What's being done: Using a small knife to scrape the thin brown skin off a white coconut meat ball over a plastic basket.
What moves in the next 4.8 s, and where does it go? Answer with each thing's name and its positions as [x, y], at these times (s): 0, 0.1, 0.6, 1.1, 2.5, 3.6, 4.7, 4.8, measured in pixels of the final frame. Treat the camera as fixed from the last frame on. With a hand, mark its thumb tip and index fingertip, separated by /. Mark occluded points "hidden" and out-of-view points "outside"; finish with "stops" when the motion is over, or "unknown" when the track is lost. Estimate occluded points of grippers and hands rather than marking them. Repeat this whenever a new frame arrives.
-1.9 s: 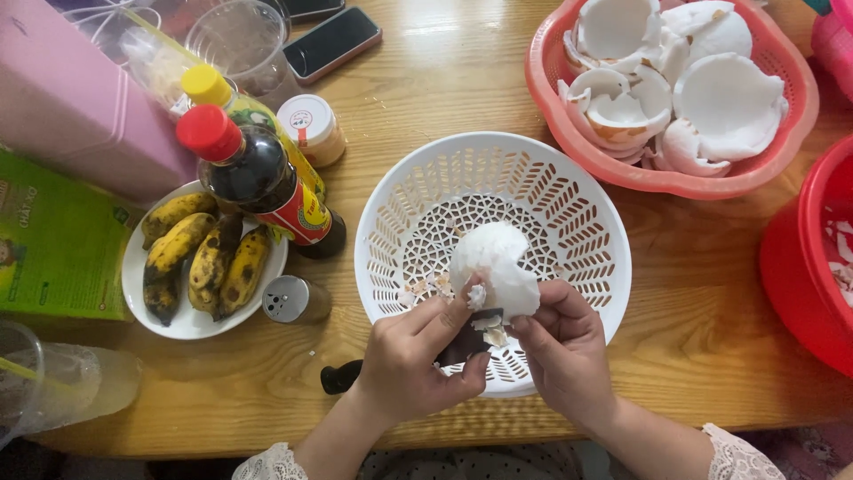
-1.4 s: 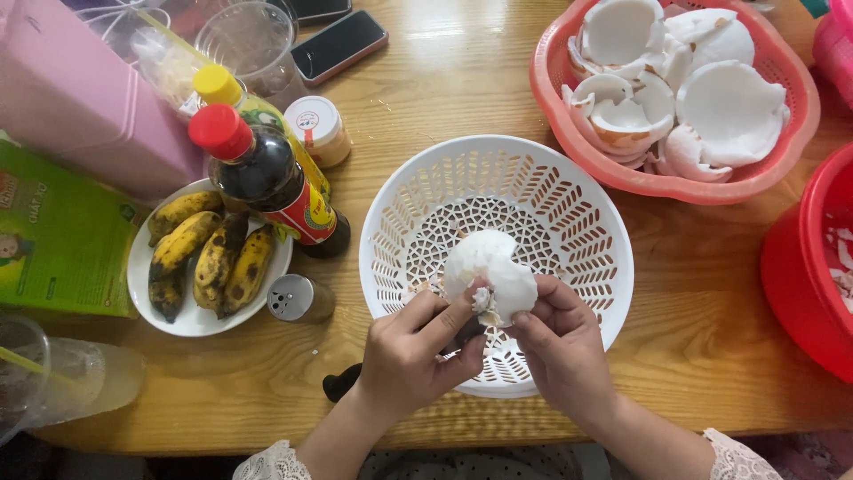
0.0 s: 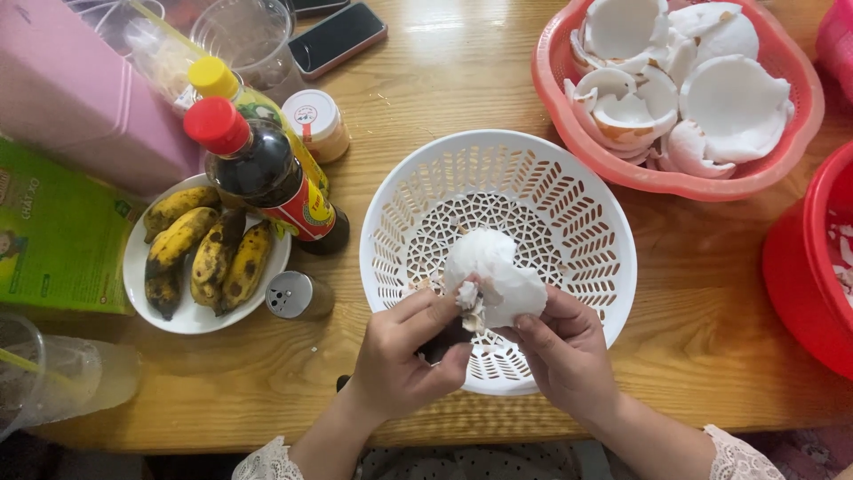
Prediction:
small black-handled knife: [443, 343] [450, 347] [452, 346] [456, 347] [454, 346] [451, 346] [422, 333] [412, 332]
left hand: [461, 341]/[469, 287] [469, 350]/[474, 287] [479, 333]/[480, 291] [476, 355]/[465, 283] [476, 353]/[480, 291] [471, 343]/[477, 288] [448, 338]/[459, 288] [434, 339]/[457, 282]
right hand: [523, 322]/[512, 290] [522, 320]/[516, 287] [519, 334]/[508, 301] [516, 332]/[509, 298] [539, 315]/[526, 284] [534, 324]/[524, 290] [522, 330]/[515, 300] [528, 326]/[515, 295]

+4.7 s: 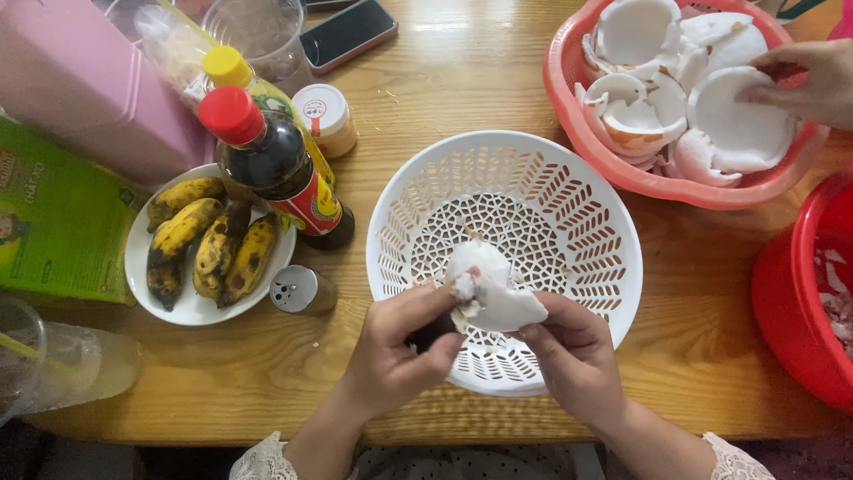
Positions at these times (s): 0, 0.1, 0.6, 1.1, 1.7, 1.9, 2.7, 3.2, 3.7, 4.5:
white coconut meat piece: [494, 288] [493, 288] [498, 286] [528, 256] [524, 258] [528, 268] [516, 284] [517, 265] [510, 276] [525, 287]
small black-handled knife: [431, 332] [421, 330] [448, 348] [445, 318] [459, 322] [458, 315] [463, 333] [464, 335] [477, 352] [478, 337]
left hand: [456, 337]/[469, 287] [442, 338]/[467, 282] [470, 346]/[482, 288] [465, 312]/[460, 272] [477, 317]/[476, 283] [475, 318]/[466, 254] [488, 326]/[462, 316] [483, 344]/[484, 279] [496, 361]/[505, 298] [493, 340]/[502, 293]
right hand: [528, 332]/[522, 302] [535, 328]/[523, 296] [536, 331]/[532, 300] [564, 300]/[565, 268] [557, 307]/[560, 276] [574, 311]/[581, 282] [559, 333]/[568, 300] [571, 278]/[559, 250] [543, 298]/[529, 265] [552, 308]/[539, 284]

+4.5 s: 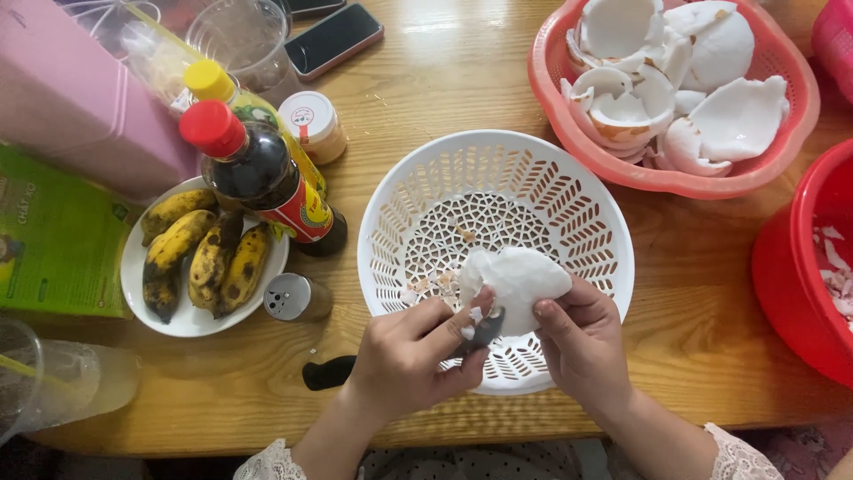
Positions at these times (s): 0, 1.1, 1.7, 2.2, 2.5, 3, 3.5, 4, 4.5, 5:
small black-handled knife: [467, 339] [450, 334] [453, 332] [453, 344] [447, 340] [449, 349] [440, 335] [435, 324] [457, 344] [474, 342]
left hand: [483, 341]/[488, 294] [470, 338]/[476, 287] [472, 333]/[478, 284] [470, 355]/[480, 297] [466, 347]/[477, 295] [464, 368]/[468, 276] [456, 342]/[471, 300] [452, 340]/[460, 271] [476, 356]/[470, 292] [483, 347]/[497, 307]
right hand: [542, 306]/[529, 283] [540, 299]/[529, 271] [538, 305]/[529, 279] [542, 309]/[530, 280] [535, 313]/[526, 291] [537, 311]/[525, 283] [542, 307]/[526, 281] [543, 272]/[507, 248] [543, 291]/[521, 262] [554, 294]/[537, 262]

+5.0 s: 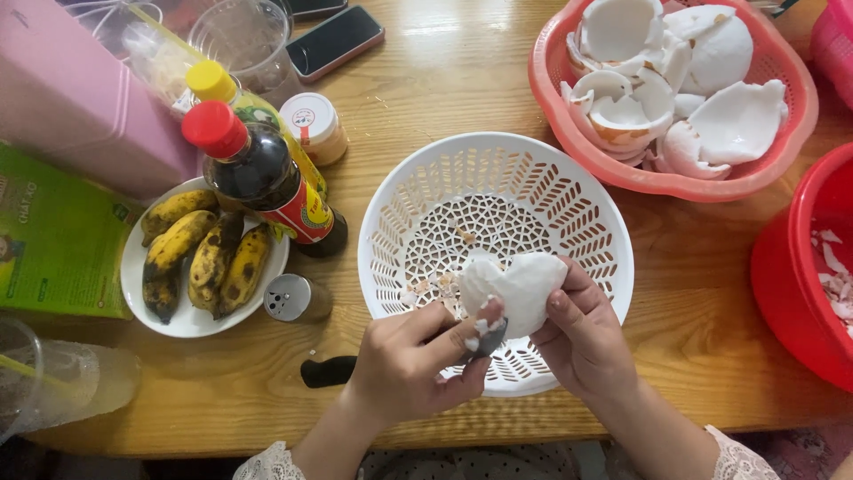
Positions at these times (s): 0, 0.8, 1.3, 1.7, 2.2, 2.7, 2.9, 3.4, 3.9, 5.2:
white coconut meat piece: [512, 291] [512, 300] [509, 295] [510, 305] [507, 299] [500, 303] [497, 307] [499, 291] [508, 281] [512, 275]
small black-handled knife: [475, 343] [445, 340] [450, 348] [433, 332] [444, 346] [423, 341] [438, 352] [423, 336] [464, 338] [471, 345]
left hand: [484, 348]/[498, 308] [465, 348]/[472, 288] [468, 363]/[475, 298] [450, 341]/[457, 283] [461, 359]/[474, 292] [440, 352]/[452, 285] [453, 370]/[458, 285] [438, 349]/[446, 284] [477, 336]/[492, 289] [483, 351]/[502, 300]
right hand: [554, 295]/[537, 264] [547, 312]/[541, 290] [549, 306]/[537, 278] [548, 312]/[540, 283] [538, 313]/[535, 295] [534, 309]/[522, 282] [523, 318]/[517, 297] [535, 293]/[526, 267] [541, 287]/[540, 266] [555, 258]/[531, 234]

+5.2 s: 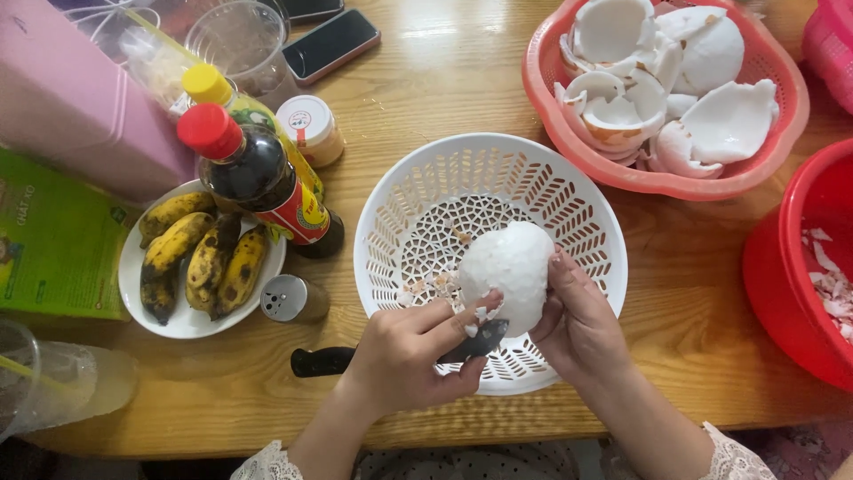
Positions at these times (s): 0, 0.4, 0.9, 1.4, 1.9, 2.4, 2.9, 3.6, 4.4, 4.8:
small black-handled knife: [467, 344] [450, 329] [460, 337] [465, 346] [465, 339] [463, 333] [455, 325] [468, 325] [479, 336] [473, 337]
left hand: [479, 350]/[497, 298] [462, 338]/[472, 289] [473, 344]/[485, 294] [480, 358]/[490, 294] [478, 338]/[493, 301] [475, 341]/[480, 278] [466, 334]/[480, 284] [478, 328]/[492, 284] [492, 338]/[506, 288] [489, 326]/[507, 291]

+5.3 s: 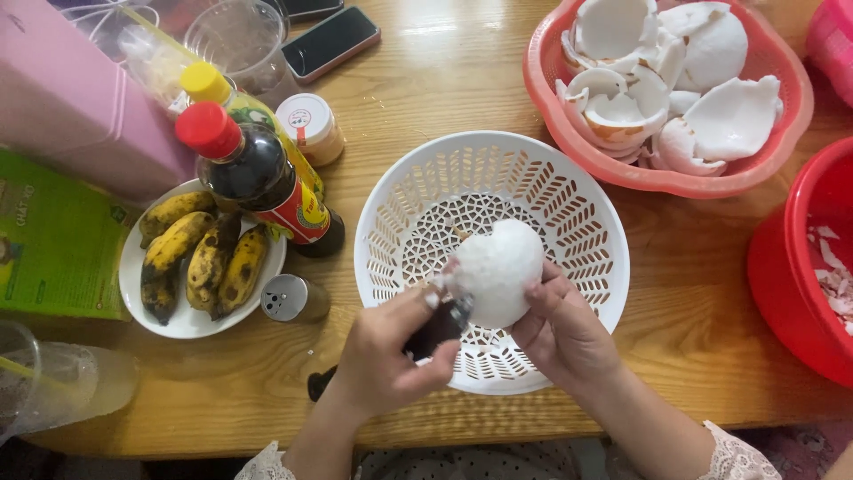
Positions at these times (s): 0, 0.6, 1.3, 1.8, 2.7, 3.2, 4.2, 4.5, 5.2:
white coconut meat piece: [498, 273] [490, 281] [499, 278] [500, 281] [494, 304] [513, 303] [516, 302] [513, 288] [515, 297]
small black-handled knife: [436, 329] [444, 329] [452, 339] [443, 342] [411, 332] [415, 353] [425, 349] [455, 357] [452, 344]
left hand: [447, 344]/[459, 287] [456, 333]/[458, 305] [462, 343]/[473, 293] [461, 357]/[457, 279] [430, 349]/[430, 282] [435, 371]/[444, 295] [441, 370]/[443, 291] [477, 368]/[475, 295] [466, 350]/[482, 300]
right hand: [526, 288]/[505, 242] [514, 309]/[506, 269] [529, 298]/[510, 252] [524, 308]/[516, 254] [535, 305]/[507, 265] [551, 278]/[523, 265] [559, 281]/[525, 253] [559, 278]/[533, 244] [549, 285]/[521, 251]

